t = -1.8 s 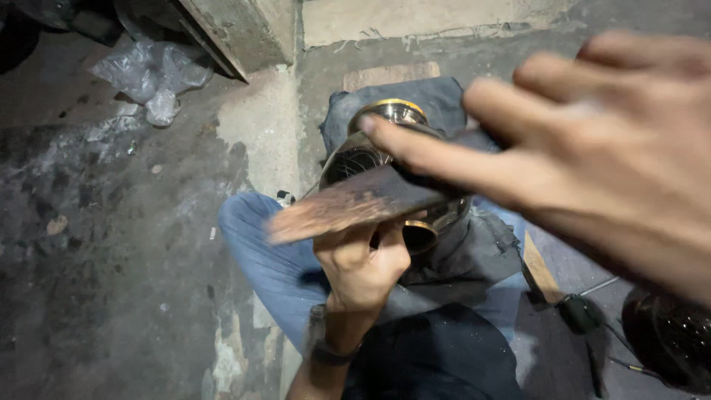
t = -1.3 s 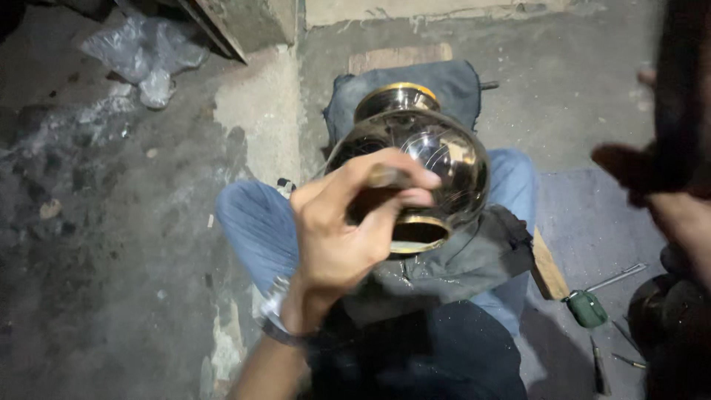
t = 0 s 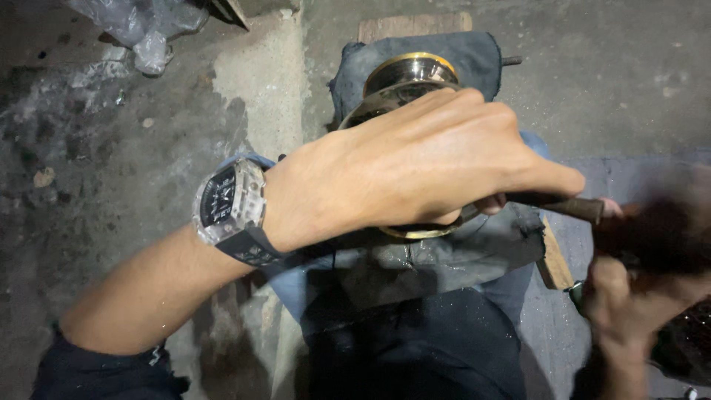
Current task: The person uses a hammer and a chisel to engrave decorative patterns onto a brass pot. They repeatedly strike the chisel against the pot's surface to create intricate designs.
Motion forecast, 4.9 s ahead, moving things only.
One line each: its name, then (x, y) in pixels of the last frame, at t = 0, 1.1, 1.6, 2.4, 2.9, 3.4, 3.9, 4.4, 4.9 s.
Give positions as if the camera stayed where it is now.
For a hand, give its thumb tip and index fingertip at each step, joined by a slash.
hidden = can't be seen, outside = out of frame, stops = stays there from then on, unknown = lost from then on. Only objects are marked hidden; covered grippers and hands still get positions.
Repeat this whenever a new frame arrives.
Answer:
flat wooden mallet stick: (661, 233) (618, 244) (688, 185) (432, 112) (544, 77) (502, 129) (448, 117) (543, 104) (533, 92)
metal engraving chisel: (555, 204) (555, 220) (533, 175) (399, 190) (405, 181) (419, 179) (432, 177) (445, 176) (449, 178)
left hand: (483, 179)/(576, 181) (535, 185)/(555, 199) (463, 177)/(539, 151) (408, 194)/(417, 185) (426, 184)/(415, 181) (421, 180)/(414, 170) (420, 182)/(432, 161) (440, 181)/(460, 161) (430, 206)/(451, 178)
right hand: (604, 230)/(658, 202) (575, 249)/(703, 244) (617, 189)/(676, 152) (522, 112)/(433, 75) (555, 119)/(479, 17) (559, 125)/(464, 39) (572, 127)/(461, 93) (576, 134)/(533, 15) (579, 144)/(491, 104)

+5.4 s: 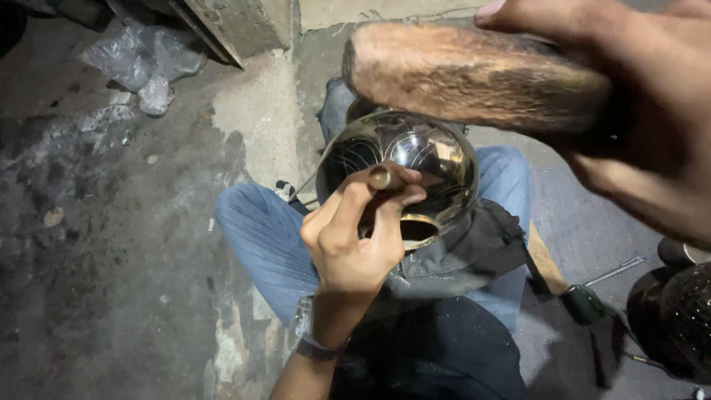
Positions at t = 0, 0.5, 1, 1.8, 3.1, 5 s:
flat wooden mallet stick: (528, 87) (444, 150) (415, 119) (592, 153) (551, 99) (589, 200)
metal engraving chisel: (391, 180) hidden hidden (492, 163) (409, 163) hidden
left hand: (393, 184)/(392, 179) (406, 190)/(395, 180) (402, 174)/(406, 161) (437, 179)/(507, 140) (401, 183)/(427, 153) unknown
right hand: (511, 139)/(481, 27) (509, 123)/(426, 56) (539, 114)/(431, 63) (592, 189)/(601, 115) (532, 119)/(510, 67) (540, 198)/(557, 188)

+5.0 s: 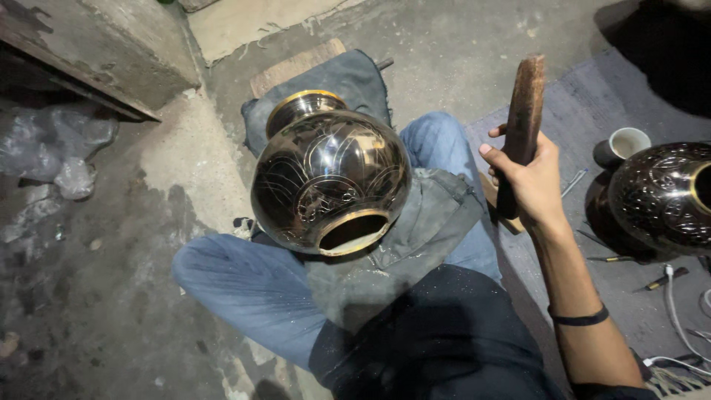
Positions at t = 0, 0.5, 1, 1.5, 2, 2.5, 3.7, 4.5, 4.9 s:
flat wooden mallet stick: (521, 133) (517, 133) (521, 137) (534, 145) (548, 94) (347, 124) (410, 38) hidden hidden
metal engraving chisel: hidden hidden hidden (202, 245) (293, 174) hidden (348, 141) (402, 126) (399, 123)
right hand: (479, 147)/(491, 132) (479, 148)/(488, 135) (482, 148)/(494, 134) (484, 148)/(501, 130) (518, 85)/(547, 59) (409, 78)/(388, 53) (463, 85)/(413, 38) (502, 91)/(470, 44) (501, 83)/(465, 34)

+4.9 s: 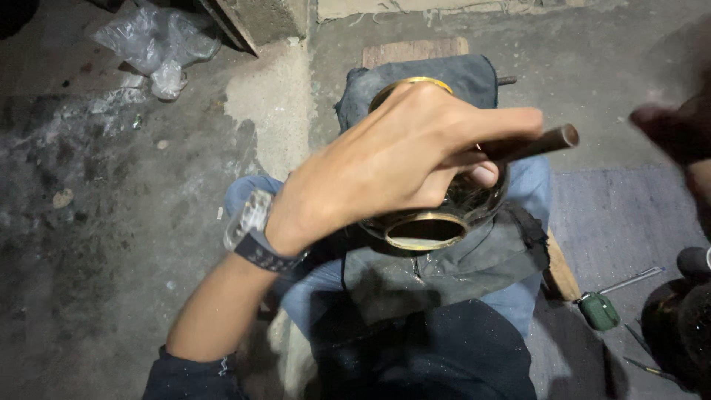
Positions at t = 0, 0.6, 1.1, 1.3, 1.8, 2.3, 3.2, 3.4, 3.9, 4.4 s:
flat wooden mallet stick: hidden outside (557, 42) (491, 96) (685, 160) (626, 247) (668, 204) (682, 171) (681, 163) (462, 117)
metal engraving chisel: (531, 146) (500, 133) (426, 156) (408, 169) (381, 157) (552, 213) (530, 196) (513, 168) (510, 168) hidden
left hand: (484, 162)/(536, 132) (467, 161)/(489, 133) (416, 177)/(426, 152) (426, 175)/(424, 165) (413, 167)/(410, 144) (507, 204)/(579, 191) (462, 183)/(554, 168) (443, 185)/(509, 153) (455, 175)/(513, 147) (410, 178)/(414, 168)
right hand: (637, 149)/(622, 84) (629, 130)/(611, 67) (598, 99)/(552, 32) (566, 98)/(494, 43) (592, 196)/(609, 133) (563, 249)/(581, 245) (627, 222)/(628, 184) (640, 204)/(628, 176) (624, 179)/(639, 125) (566, 82)/(444, 52)

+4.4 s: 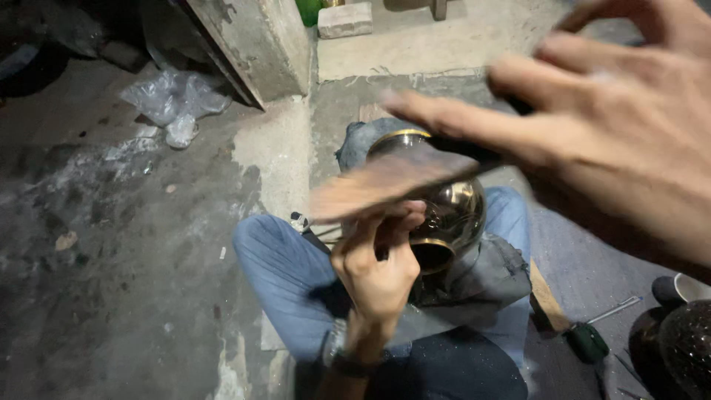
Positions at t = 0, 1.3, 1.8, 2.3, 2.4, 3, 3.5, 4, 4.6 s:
flat wooden mallet stick: (444, 164) (613, 216) (632, 115) (408, 70) (407, 120) (434, 130) (408, 119) (389, 170) (364, 190)
metal engraving chisel: hidden (341, 193) (390, 167) (393, 166) (395, 169) (399, 182) (385, 183) hidden hidden
left hand: (408, 213)/(410, 204) (365, 200)/(345, 179) (391, 179)/(395, 165) (401, 178)/(397, 165) (401, 181)/(397, 168) (400, 187)/(401, 175) (387, 195)/(392, 181) (386, 201)/(386, 196) (378, 215)/(369, 213)
right hand: (516, 140)/(428, 120) (556, 192)/(585, 179) (563, 139)/(582, 124) (451, 98)/(412, 45) (428, 101)/(392, 42) (465, 121)/(413, 84) (459, 136)/(395, 95) (440, 131)/(376, 114) (416, 161)/(329, 134)

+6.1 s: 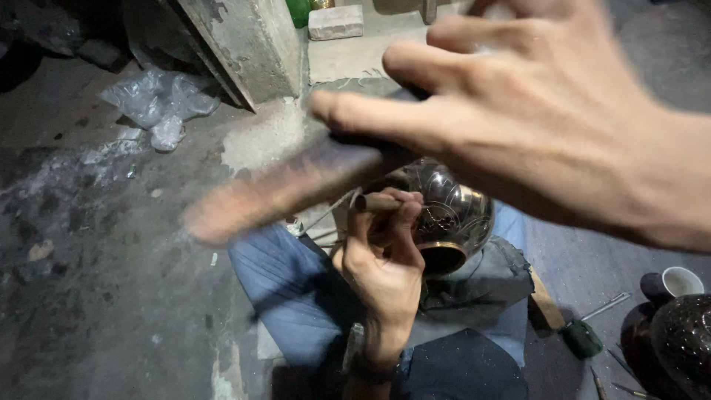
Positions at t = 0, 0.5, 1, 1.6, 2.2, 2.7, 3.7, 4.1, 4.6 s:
flat wooden mallet stick: (372, 150) (433, 140) (378, 173) (383, 190) (534, 85) (563, 179) (462, 149) (575, 123) (434, 134)
metal engraving chisel: (383, 203) (398, 205) (394, 209) (407, 200) (420, 190) (330, 199) (377, 210) (399, 201) (399, 197)
left hand: (411, 200)/(398, 202) (410, 202)/(405, 196) (415, 211)/(406, 204) (412, 216)/(406, 208) (420, 202)/(432, 186) (356, 204)/(332, 187) (401, 215)/(389, 201) (406, 206)/(409, 194) (403, 209)/(408, 184)
right hand: (436, 123)/(353, 105) (460, 122)/(350, 124) (457, 144)/(357, 129) (447, 172)/(374, 140) (559, 137)/(501, 63) (512, 217)/(554, 190) (450, 225)/(490, 127) (526, 171)/(516, 123) (492, 137)/(422, 103)

